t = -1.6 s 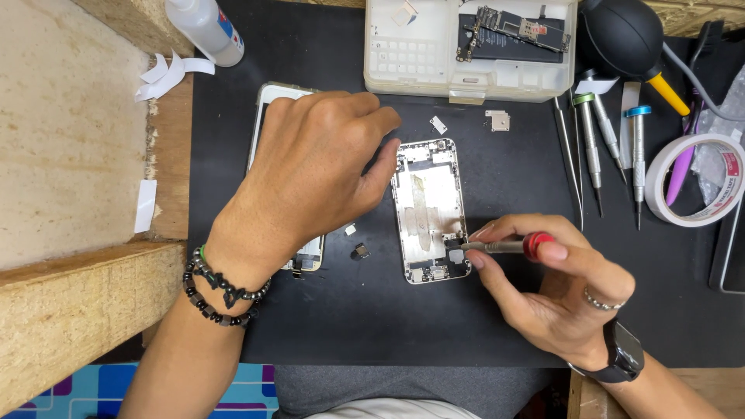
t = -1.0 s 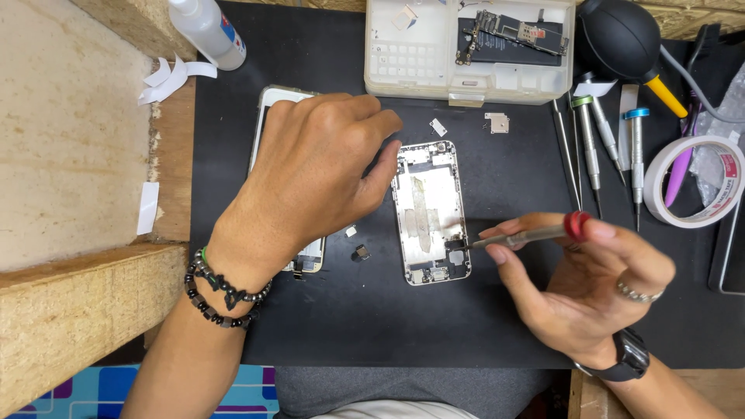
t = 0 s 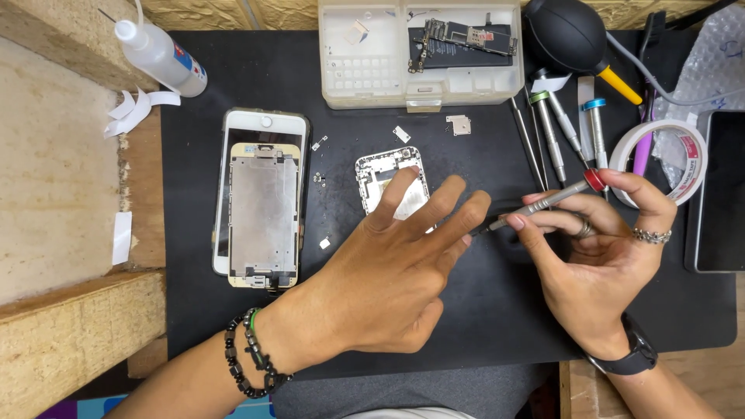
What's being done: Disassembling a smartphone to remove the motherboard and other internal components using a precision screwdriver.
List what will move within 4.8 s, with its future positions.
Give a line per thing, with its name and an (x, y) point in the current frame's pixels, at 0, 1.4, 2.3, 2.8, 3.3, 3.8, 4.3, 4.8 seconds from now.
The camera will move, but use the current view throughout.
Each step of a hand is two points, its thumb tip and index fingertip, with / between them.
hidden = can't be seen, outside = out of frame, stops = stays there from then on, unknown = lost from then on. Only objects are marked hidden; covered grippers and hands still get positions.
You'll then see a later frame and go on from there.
red-capped precision screwdriver: (544, 204) (501, 248) (485, 243) (494, 245) (488, 243) (482, 240) (487, 240) (493, 237)
left hand: (429, 298)/(447, 239) (334, 185)/(356, 176) (335, 188)/(343, 189) (396, 242)/(345, 178) (419, 304)/(379, 148) (412, 292)/(382, 144) stops
right hand: (513, 216)/(603, 187) (468, 249)/(563, 265) (453, 250)/(526, 252) (460, 247)/(535, 245) (457, 251)/(526, 247) (464, 249)/(522, 247) (462, 244)/(530, 245) (470, 241)/(538, 244)

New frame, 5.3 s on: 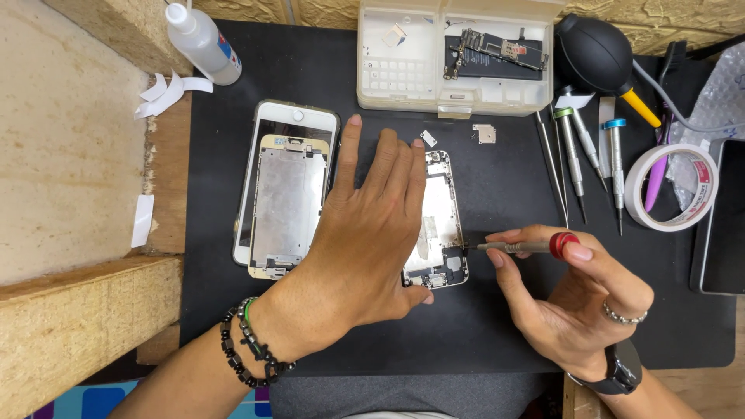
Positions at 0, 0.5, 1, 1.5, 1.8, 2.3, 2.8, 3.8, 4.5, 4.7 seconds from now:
red-capped precision screwdriver: (525, 247) (524, 245) (518, 248) (516, 248) (521, 247) (524, 246) (525, 247) (510, 223) (499, 220) (503, 219)
right hand: (495, 247)/(577, 257) (493, 246)/(576, 255) (499, 252)/(565, 256) (484, 248)/(562, 255) (486, 249)/(569, 256) (491, 247)/(573, 256) (491, 246)/(574, 254) (480, 231)/(568, 216) (473, 227)/(543, 211) (476, 226)/(553, 212)

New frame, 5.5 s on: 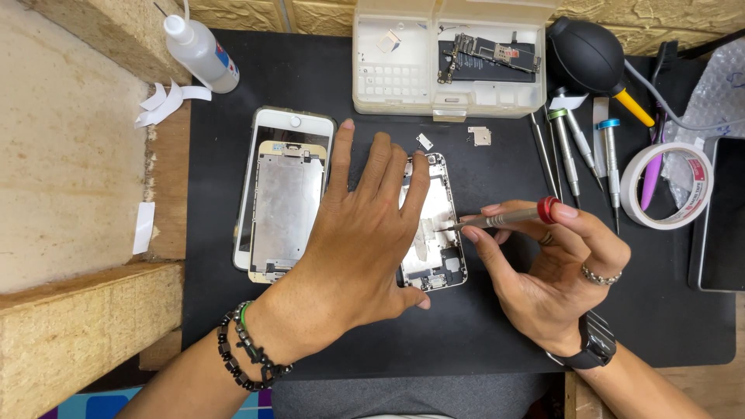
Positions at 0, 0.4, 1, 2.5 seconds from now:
red-capped precision screwdriver: (503, 219) (500, 220) (499, 222) (656, 217)
left hand: (426, 304)/(417, 153) (425, 303)/(417, 153) (425, 304)/(416, 154) (391, 214)/(414, 236)
right hand: (470, 228)/(558, 215) (470, 227)/(551, 215) (468, 229)/(553, 216) (615, 210)/outside

